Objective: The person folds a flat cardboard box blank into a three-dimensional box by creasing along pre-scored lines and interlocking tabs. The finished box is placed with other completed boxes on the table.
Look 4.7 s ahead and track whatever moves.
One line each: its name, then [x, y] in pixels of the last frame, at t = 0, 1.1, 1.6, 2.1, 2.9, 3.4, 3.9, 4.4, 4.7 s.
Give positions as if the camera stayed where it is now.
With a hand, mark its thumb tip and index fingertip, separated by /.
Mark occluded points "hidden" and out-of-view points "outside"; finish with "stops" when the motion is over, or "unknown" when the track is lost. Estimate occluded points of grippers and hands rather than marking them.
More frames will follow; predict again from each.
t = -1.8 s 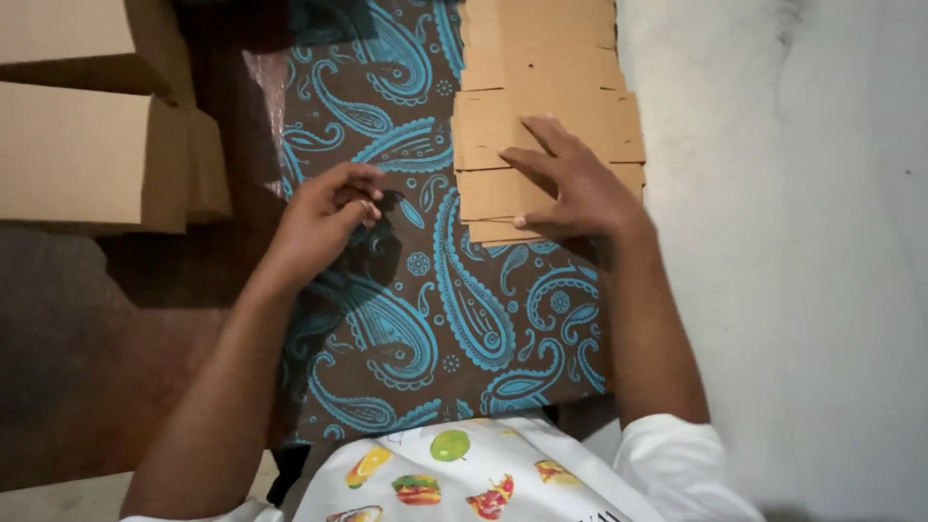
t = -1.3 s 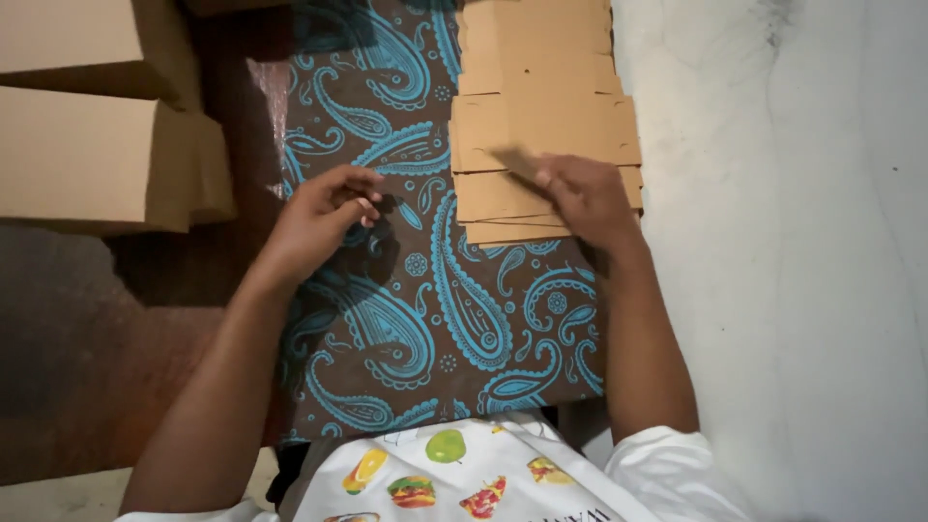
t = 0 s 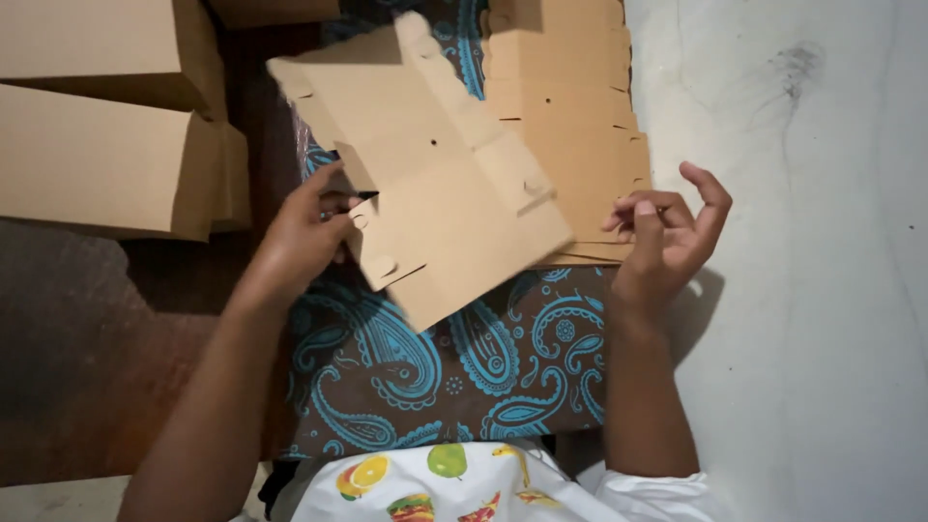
brown cardboard box blank: [420, 162] [436, 193] [436, 197] [436, 197] [438, 198] [435, 200] [434, 197] [432, 198] [431, 229]
left hand: [352, 220]/[349, 162] [343, 209]/[334, 154] [352, 210]/[341, 167] [355, 211]/[340, 167] [445, 130]/[421, 53] [436, 131]/[433, 95] [433, 149]/[409, 94] [468, 271]/[466, 212] [461, 267]/[459, 229]
right hand: [636, 207]/[683, 169] [544, 228]/[553, 185] [573, 205]/[590, 167] [579, 202]/[599, 168] [517, 126]/[527, 80] [452, 126]/[446, 93] [480, 128]/[478, 97] [488, 89]/[478, 84] [497, 191]/[487, 183]

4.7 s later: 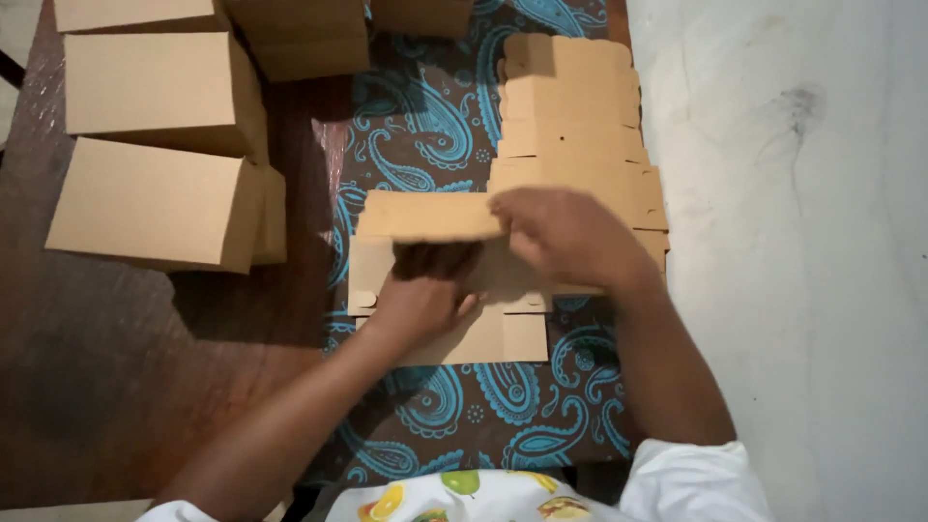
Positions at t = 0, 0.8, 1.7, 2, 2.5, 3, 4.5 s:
brown cardboard box blank: [450, 261] [449, 278] [448, 234] [450, 219] [449, 199] [451, 161] [447, 168]
left hand: [478, 297]/[476, 260] [452, 262]/[439, 211] [405, 234]/[410, 212] [400, 230]/[406, 203] [367, 191]/[395, 192] [339, 193]/[364, 193] [444, 217]/[422, 190]
right hand: [512, 225]/[503, 218] [460, 242]/[448, 206] [513, 190]/[552, 167] [437, 372]/[412, 281] [474, 274]/[460, 262] [484, 209]/[472, 180] [460, 234]/[487, 206]

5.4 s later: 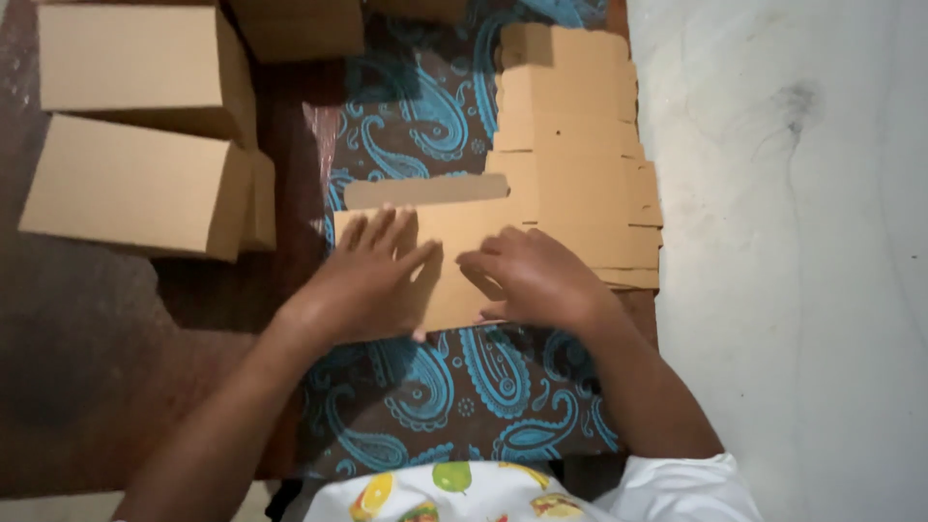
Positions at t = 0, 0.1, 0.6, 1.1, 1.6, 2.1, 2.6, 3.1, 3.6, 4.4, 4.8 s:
brown cardboard box blank: [438, 258] [439, 258] [442, 257] [455, 198] [455, 214] [451, 214] [454, 213] [452, 214] [455, 213] [446, 262] [446, 261]
left hand: [417, 335]/[434, 250] [416, 346]/[436, 248] [425, 339]/[428, 216] [418, 259]/[415, 261] [414, 311]/[409, 309] [415, 292]/[422, 287] [428, 309]/[419, 288] [419, 306]/[420, 278] [394, 318]/[409, 262] [408, 331]/[411, 314] [451, 242]/[457, 202]
right hand: [483, 320]/[469, 272] [476, 315]/[453, 235] [472, 256]/[460, 198] [507, 290]/[494, 280] [477, 323]/[462, 313] [477, 308]/[467, 289] [452, 320]/[463, 282] [462, 313]/[454, 278] [510, 316]/[489, 262] [507, 352]/[487, 314] [496, 177]/[510, 133]

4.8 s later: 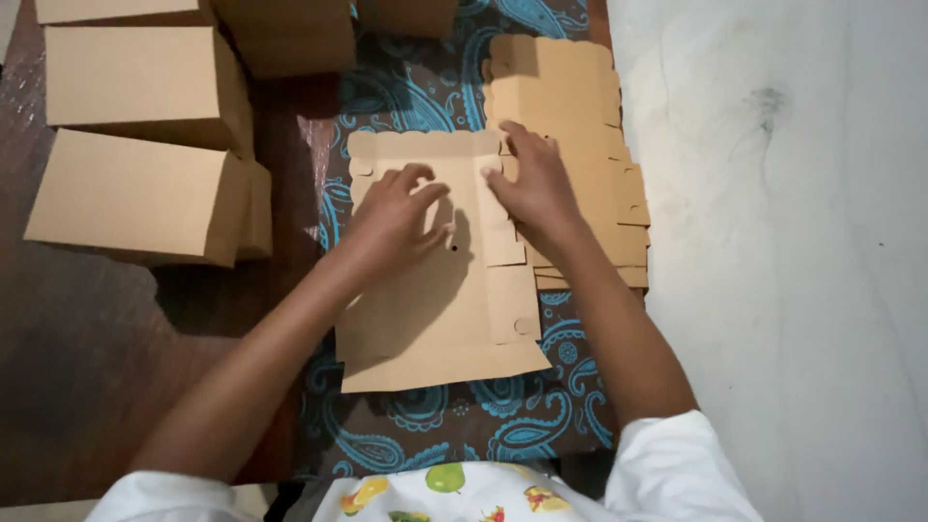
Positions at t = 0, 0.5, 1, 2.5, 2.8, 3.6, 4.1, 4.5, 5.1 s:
left hand: [442, 242]/[448, 204] [469, 254]/[488, 210] [465, 195]/[479, 153] [471, 203]/[483, 160] [475, 206]/[484, 164] [476, 207]/[485, 167] [478, 211]/[486, 179] [472, 200]/[477, 180] [474, 201]/[483, 181]
right hand: [485, 179]/[498, 136] [481, 130]/[472, 111] [479, 171]/[475, 160] [484, 159]/[488, 146] [485, 161]/[487, 147] [486, 161]/[497, 141] [489, 158]/[496, 149] [491, 157]/[498, 145] [487, 158]/[489, 151]

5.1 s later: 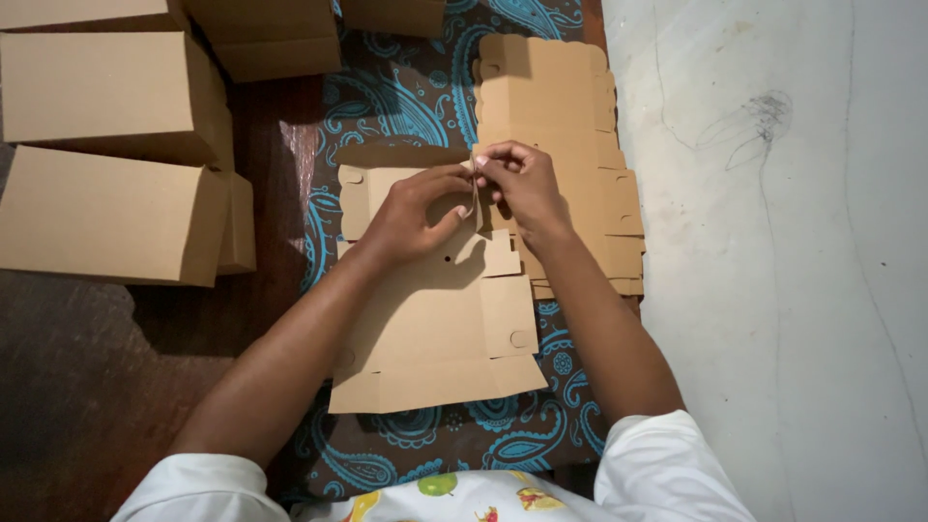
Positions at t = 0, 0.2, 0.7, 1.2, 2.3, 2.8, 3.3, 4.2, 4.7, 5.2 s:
left hand: [464, 212]/[474, 190] [461, 208]/[470, 193] [363, 159]/[358, 150] [373, 148]/[374, 147] [358, 161]/[347, 144] [361, 155]/[353, 147] [365, 164]/[353, 149] [370, 160]/[368, 156] [375, 171]/[364, 174] [370, 177]/[357, 170]
right hand: [477, 163]/[480, 156] [466, 170]/[472, 157] [476, 167]/[482, 147] [390, 256]/[392, 233] [400, 204]/[382, 164] [394, 205]/[376, 171] [394, 210]/[371, 174] [391, 210]/[380, 165] [396, 225]/[391, 205] [397, 231]/[390, 209]

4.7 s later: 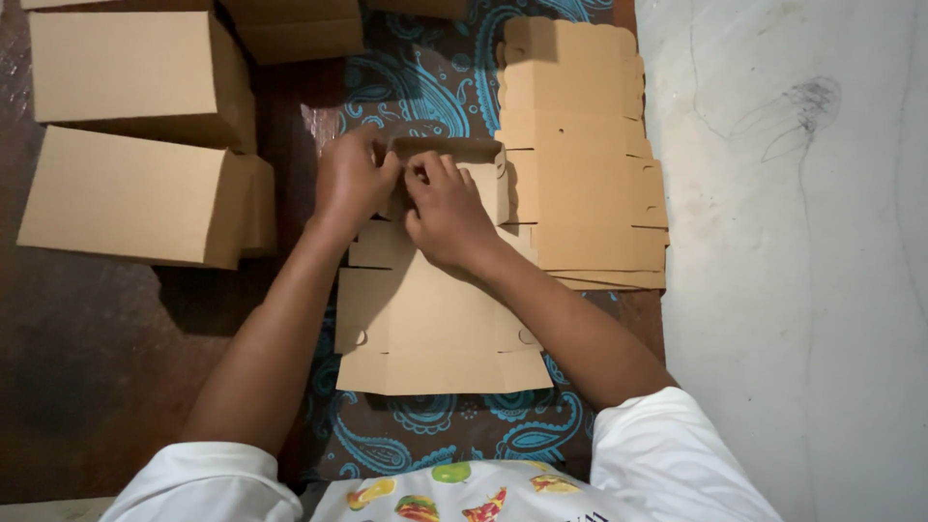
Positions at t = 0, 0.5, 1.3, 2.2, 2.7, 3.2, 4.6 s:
brown cardboard box blank: [442, 261] [446, 262] [442, 246] [449, 183] [454, 180] [452, 192] [448, 196]
left hand: [396, 157]/[385, 160] [390, 162]/[377, 156] [454, 292]/[444, 269] [487, 275]/[501, 223] [508, 258]/[493, 188] [490, 206]/[499, 156] [483, 182]/[480, 155]
right hand: [416, 212]/[410, 192] [416, 218]/[409, 196] [512, 199]/[502, 202] [533, 154]/[528, 121] [511, 155]/[511, 145] [523, 206]/[523, 189] [503, 222]/[493, 217]

